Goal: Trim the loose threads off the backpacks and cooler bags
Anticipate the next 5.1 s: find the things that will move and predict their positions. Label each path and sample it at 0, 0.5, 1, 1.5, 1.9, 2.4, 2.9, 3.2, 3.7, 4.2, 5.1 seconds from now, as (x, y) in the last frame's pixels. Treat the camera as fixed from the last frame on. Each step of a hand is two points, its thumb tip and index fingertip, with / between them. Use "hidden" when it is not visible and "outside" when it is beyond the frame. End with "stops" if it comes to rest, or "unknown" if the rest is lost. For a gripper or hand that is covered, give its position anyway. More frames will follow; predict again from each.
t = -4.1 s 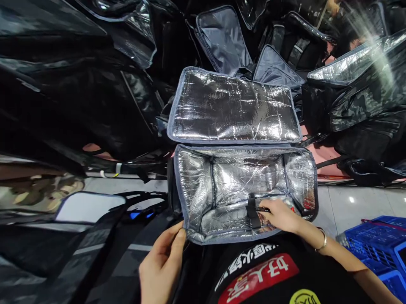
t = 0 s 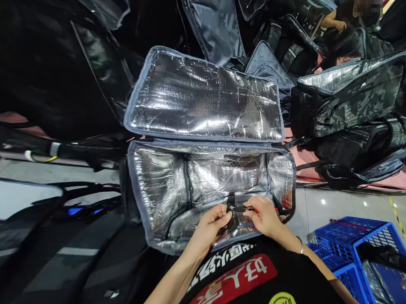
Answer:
foil-lined black cooler bag: (211, 157) (211, 157) (211, 157) (210, 156) (210, 156) (203, 156) (202, 157) (201, 158) (203, 158) (210, 162) (223, 163)
red-handled thread snips: (248, 209) (249, 207) (248, 209) (254, 218) (252, 211) (240, 211) (244, 220) (240, 221) (244, 204) (277, 181) (269, 170)
left hand: (234, 213)/(226, 221) (236, 215)/(231, 220) (227, 223)/(234, 206) (227, 204)/(226, 202) (225, 202)/(225, 205) (223, 225)/(230, 210) (222, 224)/(230, 213) (220, 227)/(229, 219) (227, 212)/(225, 201) (216, 156)/(219, 163) (241, 159)/(243, 166)
right hand: (245, 212)/(245, 209) (245, 210)/(244, 207) (238, 215)/(240, 212) (241, 229)/(242, 231) (239, 212)/(237, 214) (232, 214)/(234, 217) (232, 235)/(224, 221) (227, 225)/(226, 222) (239, 205)/(240, 207) (276, 184)/(269, 176) unknown

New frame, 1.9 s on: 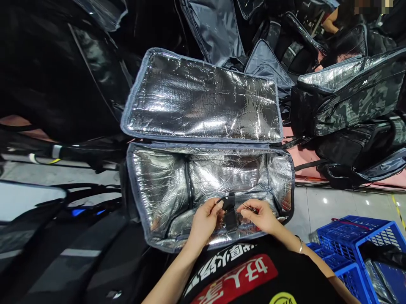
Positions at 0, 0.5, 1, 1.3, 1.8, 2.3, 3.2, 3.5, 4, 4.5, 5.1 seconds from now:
foil-lined black cooler bag: (209, 157) (202, 157) (201, 158) (200, 159) (203, 159) (209, 163) (222, 164) stops
red-handled thread snips: (252, 211) (241, 211) (244, 221) (240, 221) (244, 204) (277, 181) (268, 170) (265, 167) (259, 174) (266, 174) (255, 176)
left hand: (225, 203)/(225, 206) (223, 226)/(230, 210) (222, 225)/(230, 214) (220, 228)/(229, 220) (227, 212)/(226, 202) (215, 157)/(219, 164) (240, 160)/(243, 166) (234, 156)/(236, 165) (233, 162)/(238, 170) stops
right hand: (239, 212)/(237, 214) (233, 214)/(234, 217) (232, 236)/(224, 222) (227, 226)/(226, 223) (239, 205)/(240, 207) (276, 184)/(269, 177) unknown

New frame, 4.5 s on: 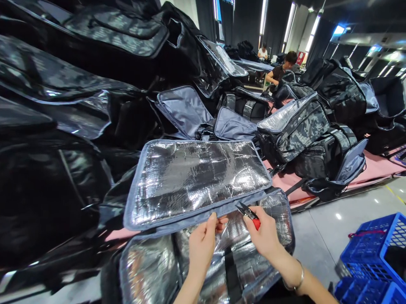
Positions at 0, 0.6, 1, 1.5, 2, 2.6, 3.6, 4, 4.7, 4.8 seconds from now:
red-handled thread snips: (249, 215) (240, 220) (240, 222) (243, 202) (246, 189) (237, 185) (224, 188) (226, 186) (243, 177) (243, 177)
left hand: (216, 216)/(224, 222) (216, 216)/(224, 223) (216, 216)/(222, 225) (222, 210)/(228, 213) (215, 200)/(218, 200) (209, 195)/(207, 206) (210, 193)/(208, 202) (209, 194)/(209, 201) (212, 193)/(208, 204) (211, 193)/(208, 204)
right hand: (248, 219)/(247, 213) (239, 226)/(236, 217) (238, 225)/(234, 218) (247, 199)/(237, 198) (237, 192)/(237, 194) (231, 193)/(230, 189) (224, 191)/(222, 188) (222, 192)/(223, 190) (234, 186)/(232, 188) (233, 186)/(233, 189)

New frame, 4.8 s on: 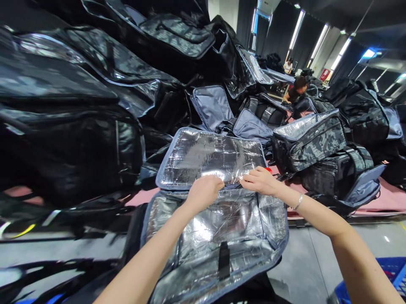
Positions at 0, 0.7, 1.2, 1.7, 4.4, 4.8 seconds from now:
foil-lined black cooler bag: (213, 207) (214, 206) (213, 206) (213, 206) (227, 206) (222, 203)
red-handled thread snips: (255, 175) (243, 184) (239, 181) (234, 181) (280, 203) (249, 193)
left hand: (224, 183)/(218, 194) (216, 192)/(216, 192) (217, 195)/(218, 199) (218, 190)/(218, 189) (182, 189)/(173, 192) (192, 191)/(192, 187)
right hand: (245, 181)/(244, 184) (234, 185)/(235, 186) (234, 186)/(234, 183) (235, 181)/(235, 181) (274, 200)/(270, 196) (247, 192)/(242, 188)

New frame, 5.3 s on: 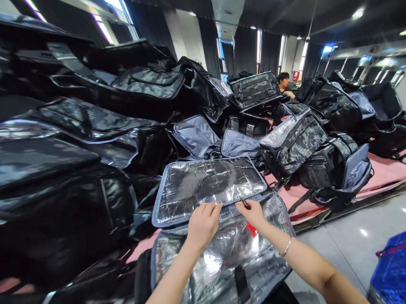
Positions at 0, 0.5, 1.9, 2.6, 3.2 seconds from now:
foil-lined black cooler bag: (217, 226) (210, 236) (211, 247) stops
red-handled thread snips: (247, 209) (246, 212) (250, 233) (256, 234) (257, 234)
left hand: (218, 209)/(223, 207) (216, 231)/(217, 231) (229, 233)/(226, 246) stops
right hand: (237, 205)/(237, 209) (235, 210)/(235, 219) (247, 239)/(247, 232) (252, 239)/(254, 234) (253, 238)/(254, 232)

